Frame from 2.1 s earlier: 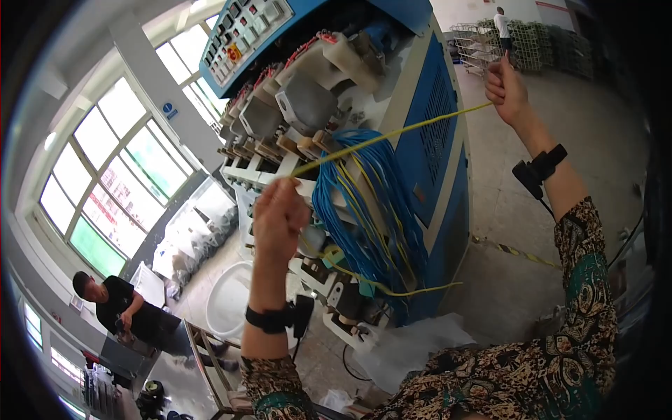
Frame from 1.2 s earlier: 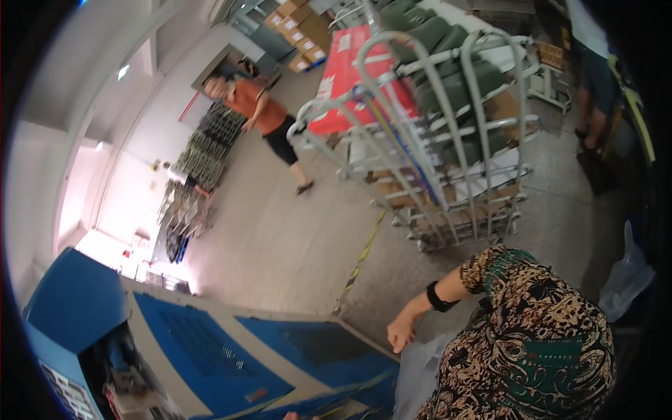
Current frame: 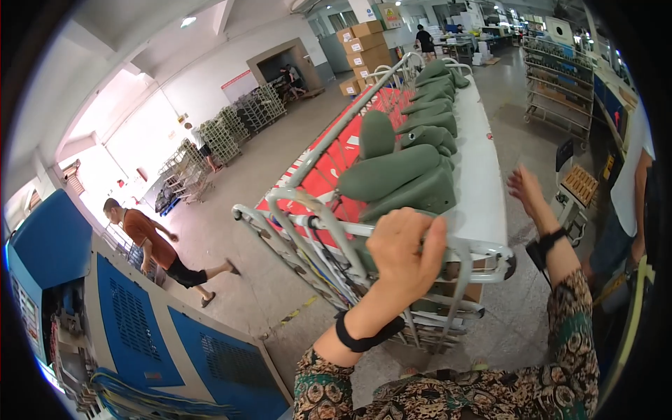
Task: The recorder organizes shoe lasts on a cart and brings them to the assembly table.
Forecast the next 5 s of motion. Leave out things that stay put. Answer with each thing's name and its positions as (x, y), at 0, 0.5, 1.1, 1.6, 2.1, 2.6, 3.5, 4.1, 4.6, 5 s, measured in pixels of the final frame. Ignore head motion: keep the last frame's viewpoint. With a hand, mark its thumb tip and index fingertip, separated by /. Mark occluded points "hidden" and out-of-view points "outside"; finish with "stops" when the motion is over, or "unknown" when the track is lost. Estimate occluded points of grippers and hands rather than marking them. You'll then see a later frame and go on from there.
white metal shelf cart: (394, 199) (395, 199) (385, 200) (378, 196) (384, 209) (389, 219) (393, 205) stops
green shoe last: (388, 173) (388, 173) (388, 173) (388, 173) (388, 173) (388, 173) (449, 124) (549, 204) (557, 223) (550, 250)
green shoe last: (377, 134) (377, 134) (377, 134) (377, 134) (377, 134) (377, 134) (377, 134) (377, 134) (377, 134) (331, 167)
left hand: (439, 223)/(432, 232) (412, 229)/(410, 234) (394, 216)/(390, 226) (343, 245)/(342, 248) (362, 258)/(363, 263) (407, 246)/(402, 254) (413, 269)/(402, 257) (557, 229)/(536, 215) (533, 181)/(523, 169) (352, 202)/(320, 178)
right hand: (522, 164)/(512, 172) (470, 136)/(464, 140) (465, 140)/(459, 142) (456, 149)/(455, 158) (485, 166)/(493, 182) (410, 170)/(394, 149) (466, 142)/(443, 121) (564, 215)/(551, 198) (564, 215)/(556, 224) (554, 245)/(550, 251)

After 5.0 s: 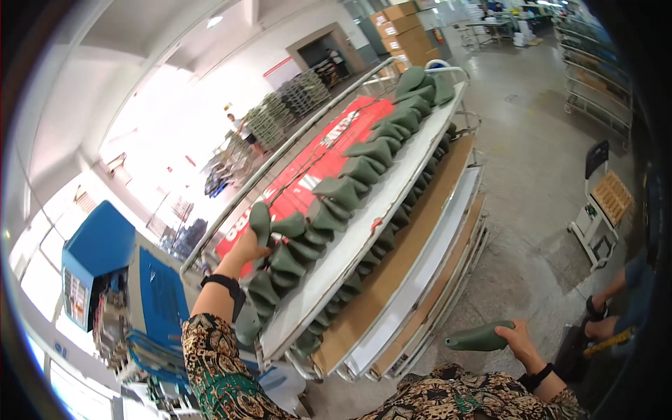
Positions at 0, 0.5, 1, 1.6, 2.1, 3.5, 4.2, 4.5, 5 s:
green shoe last: (480, 336) (440, 338) (477, 341) outside hidden hidden hidden hidden hidden
green shoe last: (259, 224) (256, 225) (482, 166) (521, 352) (547, 368) hidden hidden hidden hidden
green shoe last: (289, 225) (289, 225) (289, 225) (289, 225) (289, 225) (289, 225) (291, 225) (307, 209) (443, 275)
left hand: (269, 254)/(251, 233) (261, 226)/(245, 216) (475, 167)/(477, 148) (529, 349)/(525, 350) (554, 358)/(547, 362) (521, 351)/(525, 355) (416, 331)/(429, 323) (416, 325)/(428, 310) (448, 282)/(455, 273)
right hand: (499, 327)/(498, 329) (457, 329)/(460, 332) (484, 333)/(485, 340) outside unknown

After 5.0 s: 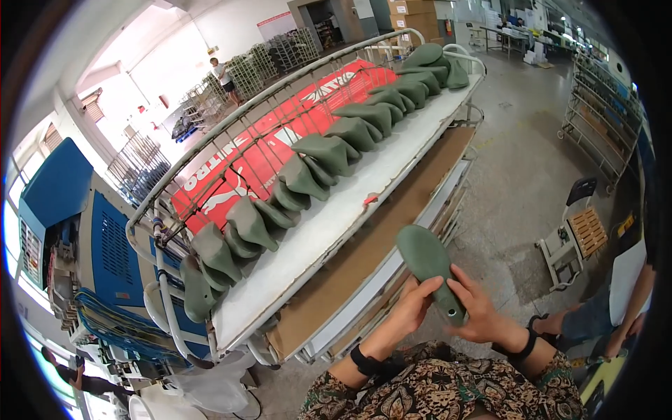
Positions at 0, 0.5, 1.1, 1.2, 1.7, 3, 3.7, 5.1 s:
green shoe last: (430, 271) (434, 339) (444, 342) (443, 339) (425, 351) (576, 401) hidden hidden
green shoe last: (251, 224) (251, 224) (261, 223) (252, 217) (252, 128) (479, 295) (562, 353) hidden
left hand: (434, 278)/(439, 268) (433, 344)/(429, 326) (244, 235)/(250, 219) (241, 226)/(242, 209) (253, 152)/(247, 116) (479, 288)/(479, 285) (560, 351)/(561, 344) (541, 290)/(545, 266)
right hand: (454, 314)/(458, 281) (448, 309)/(443, 306) (462, 314)/(456, 313) (461, 315)/(454, 315) (441, 328)/(435, 328) (567, 410)/(565, 408) (562, 382)/(551, 369) (553, 410)/(544, 413)

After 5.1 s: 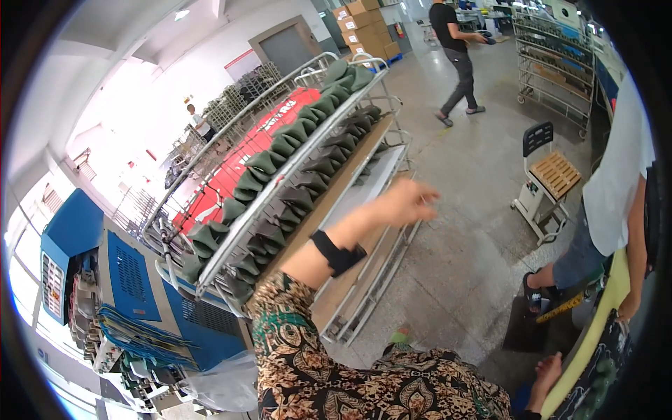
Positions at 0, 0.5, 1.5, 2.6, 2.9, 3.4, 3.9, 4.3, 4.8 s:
green shoe last: (260, 165) (273, 156) (342, 218) (409, 244) (433, 249) (469, 244) (453, 255) (465, 273) (514, 348)
green shoe last: hidden hidden hidden (314, 111) (309, 120) (309, 119) (300, 101) (382, 125) (480, 292)
left hand: (437, 212)/(441, 194) (276, 168)/(284, 154) (331, 239)/(349, 211) (316, 116)/(321, 113) (308, 117)/(310, 112) (301, 117)/(296, 114) (289, 101)/(290, 99) (357, 126)/(363, 117) (453, 280)/(459, 272)
right hand: (561, 359)/(552, 364) (485, 311)/(480, 318) (412, 232)/(394, 232) (442, 261)/(436, 265) (463, 268)/(454, 271) (493, 272)/(481, 274) (482, 274)/(470, 278) (490, 294)/(481, 295) (523, 365)/(515, 363)

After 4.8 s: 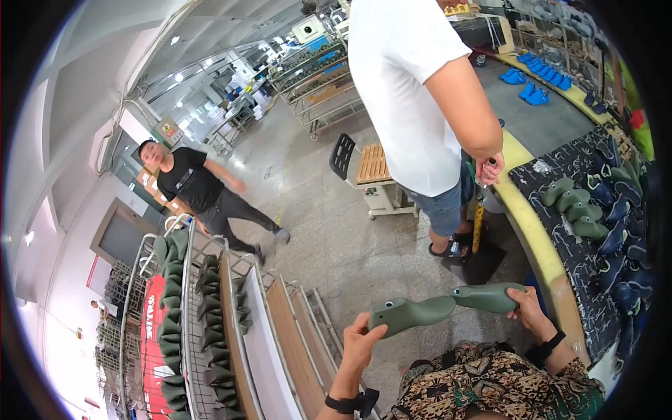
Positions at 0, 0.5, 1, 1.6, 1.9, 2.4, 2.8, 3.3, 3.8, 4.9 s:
green shoe last: (489, 297) (521, 279) (565, 262) (643, 175) hidden hidden hidden hidden hidden hidden
green shoe last: (413, 313) (445, 304) (473, 295) (503, 270) (533, 256) (604, 242) stops
green shoe last: hidden hidden hidden hidden hidden hidden hidden (167, 328) (167, 328) (167, 282)
left hand: (384, 330)/(382, 319) (413, 312)/(411, 302) (441, 294)/(439, 287) (475, 279)/(473, 266) (517, 260)/(516, 244) (500, 292)/(501, 279) (446, 319)/(444, 313) (362, 377)/(362, 369) (320, 418)/(320, 412) (193, 333)/(171, 322)
right hand: (512, 291)/(505, 297) (533, 282)/(526, 290) (573, 281)/(565, 283) (593, 223)/(585, 229) (550, 257)/(523, 254) (595, 236)/(584, 231) (484, 270)/(475, 277) (333, 324)/(332, 329) (178, 303)/(176, 294) (177, 288)/(168, 290)

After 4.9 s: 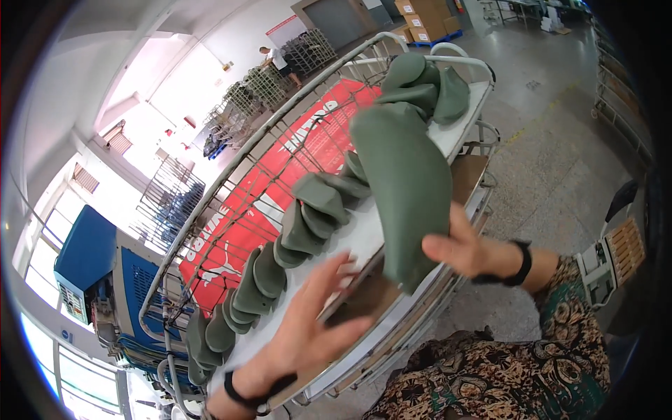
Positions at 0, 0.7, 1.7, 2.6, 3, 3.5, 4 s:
green shoe last: (404, 189) (476, 277) (429, 347) outside hidden hidden hidden
green shoe last: hidden hidden hidden (554, 201) (490, 415) outside outside
left hand: (371, 327)/(350, 260) (443, 282)/(444, 256) (373, 163)/(381, 147) (562, 196)/(556, 150) (510, 406)/(518, 397) outside outside
right hand: (421, 245)/(394, 203) (497, 266)/(491, 261) (439, 337)/(444, 333) outside unknown

